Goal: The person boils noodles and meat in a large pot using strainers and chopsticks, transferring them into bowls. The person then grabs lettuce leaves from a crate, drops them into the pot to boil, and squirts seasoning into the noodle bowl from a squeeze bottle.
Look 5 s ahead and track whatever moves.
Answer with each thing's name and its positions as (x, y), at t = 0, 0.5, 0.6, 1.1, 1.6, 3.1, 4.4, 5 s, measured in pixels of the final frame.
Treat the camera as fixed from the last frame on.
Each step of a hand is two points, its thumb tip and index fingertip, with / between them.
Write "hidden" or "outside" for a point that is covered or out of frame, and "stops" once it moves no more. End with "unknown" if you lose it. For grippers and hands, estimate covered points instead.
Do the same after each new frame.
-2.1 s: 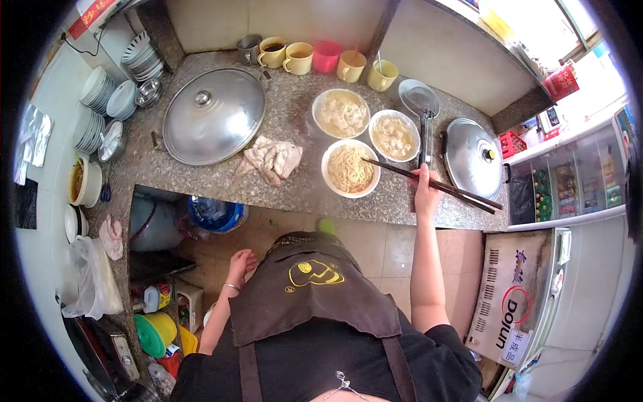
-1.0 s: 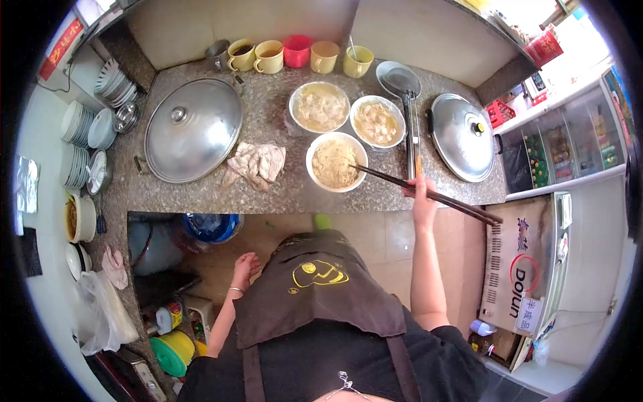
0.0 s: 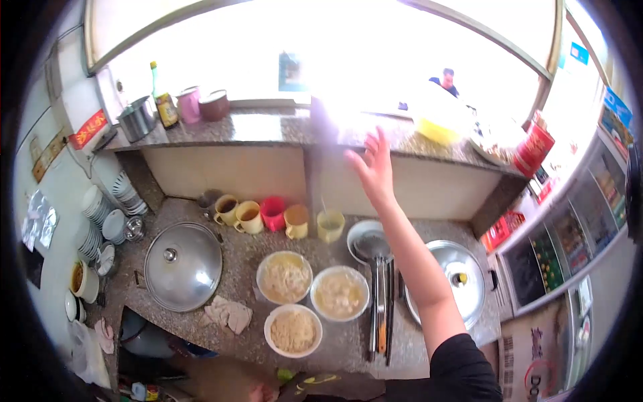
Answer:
squeeze bottle of brown sauce: (327, 113) (339, 168) (311, 275) (329, 346) (328, 347) (307, 342) (359, 320) (383, 103)
left hand: (260, 386)/(264, 388) outside outside outside outside outside (246, 398)/(248, 397) outside
right hand: (348, 156)/(379, 127) (326, 189)/(344, 147) (317, 304)/(310, 261) (351, 356)/(330, 336) (351, 357)/(329, 338) (326, 353)/(305, 334) (346, 347)/(364, 308) (370, 107)/(405, 92)

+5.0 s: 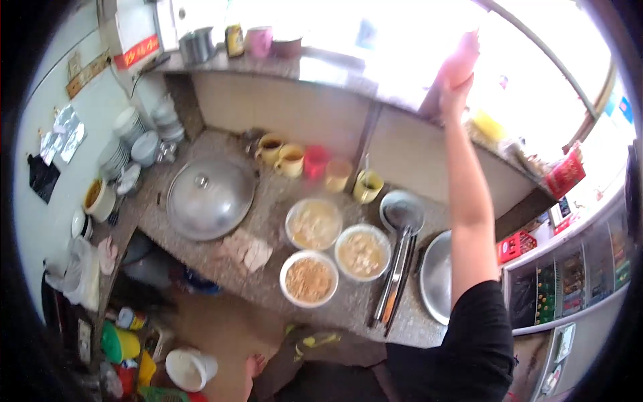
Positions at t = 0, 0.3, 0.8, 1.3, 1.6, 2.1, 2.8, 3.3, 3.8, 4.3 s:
wire strainer with wooden handle: (402, 251) (402, 251) (398, 245) (481, 228) (516, 297) (489, 308) (457, 308) (454, 295) (470, 281) (469, 285)
steel pot lid with yellow knob: (440, 276) (440, 276) (440, 276) (440, 276) (457, 269) (447, 229) (247, 249) (246, 245) (248, 249) (256, 254)
left hand: (250, 351)/(256, 351) (258, 362)/(252, 359) (240, 321)/(242, 322) (423, 289)/(419, 284) (487, 268)/(490, 260) (490, 220)/(494, 211) (265, 249)/(267, 236) (250, 248)/(254, 236) (261, 251)/(263, 237) (268, 260)/(272, 245)
right hand: (442, 74)/(474, 72) (434, 168)/(443, 156) (387, 284)/(401, 277) (480, 290)/(482, 283) (502, 329)/(502, 324) (496, 315)/(494, 311) (475, 319)/(466, 322) (459, 314)/(454, 317) (469, 299)/(465, 303) (474, 295)/(470, 300)

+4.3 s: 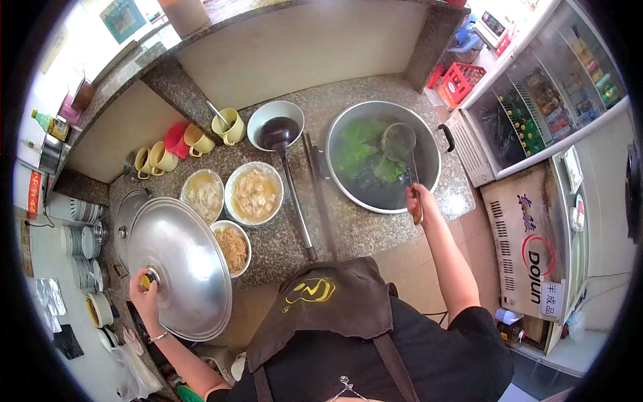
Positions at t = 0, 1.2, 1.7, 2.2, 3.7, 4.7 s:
wire strainer with wooden handle: (408, 169) (410, 183) (406, 214) (393, 214) (228, 258) (412, 170)
steel pot lid with yellow knob: (179, 268) (182, 270) (182, 287) (180, 298) (186, 309) (198, 285)
bunch of boiled lettuce leaves: (389, 168) (383, 154) (375, 180) (375, 173) (235, 241) (235, 241)
left hand: (152, 284)/(146, 272) (156, 286)/(151, 275) (153, 309)/(147, 299) (153, 315)/(147, 306) (157, 329)/(151, 321) (175, 302)/(168, 290)
right hand: (414, 183)/(412, 191) (429, 211)/(415, 214) (433, 241)/(421, 241) (421, 239)/(410, 240) (304, 306)/(302, 286) (435, 194)/(423, 197)

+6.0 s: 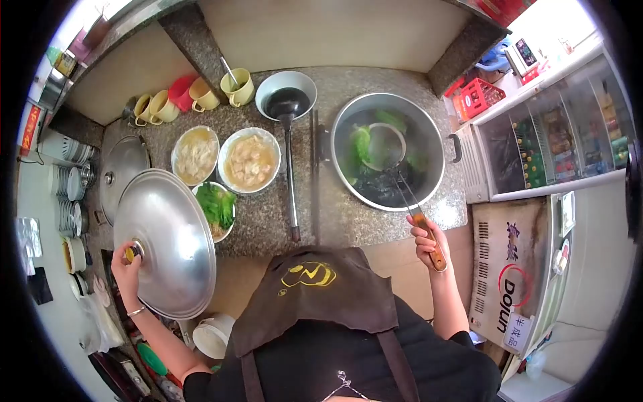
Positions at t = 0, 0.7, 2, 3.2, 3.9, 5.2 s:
wire strainer with wooden handle: (400, 181) (404, 186) (394, 177) (382, 182) (431, 155) (398, 184)
steel pot lid with yellow knob: (164, 243) (153, 254) (149, 263) (163, 255) (159, 249) (146, 257)
bunch of boiled lettuce leaves: (362, 144) (382, 141) (218, 196) stops
bunch of boiled lettuce leaves: hidden (324, 179) (324, 179) (360, 151) (407, 115) (363, 148)
left hand: (137, 259)/(133, 247) (128, 270)/(124, 259) (126, 274)/(122, 263) (134, 269)/(129, 257) (131, 263)/(127, 249) (123, 268)/(119, 256)
right hand: (428, 220)/(410, 219) (423, 232)/(408, 228) (390, 218)/(395, 208) (411, 205)/(395, 205) (437, 212)/(428, 201) (415, 222)/(397, 212)

